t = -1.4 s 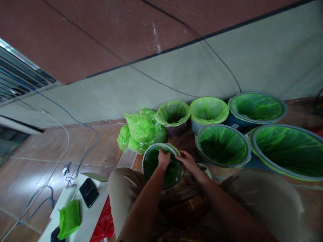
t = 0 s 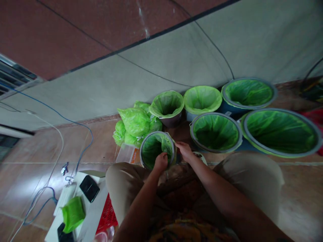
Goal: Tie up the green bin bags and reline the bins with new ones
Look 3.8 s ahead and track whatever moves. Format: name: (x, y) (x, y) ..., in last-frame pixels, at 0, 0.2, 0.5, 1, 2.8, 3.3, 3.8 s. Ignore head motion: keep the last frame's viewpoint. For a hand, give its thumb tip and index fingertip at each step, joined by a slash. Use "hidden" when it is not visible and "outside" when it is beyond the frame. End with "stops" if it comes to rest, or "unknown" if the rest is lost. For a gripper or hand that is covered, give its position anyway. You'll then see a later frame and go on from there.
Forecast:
left hand: (168, 158)/(170, 155) (169, 160)/(172, 159) (165, 158)/(167, 159) (165, 151)/(164, 149) (170, 154)/(171, 151) (172, 156)/(172, 153) (169, 160)/(169, 158)
right hand: (174, 144)/(175, 145) (172, 145)/(173, 145) (171, 144)/(171, 144) (172, 144)/(172, 145) (176, 151)/(174, 152) (177, 150)/(174, 151) (175, 144)/(176, 149)

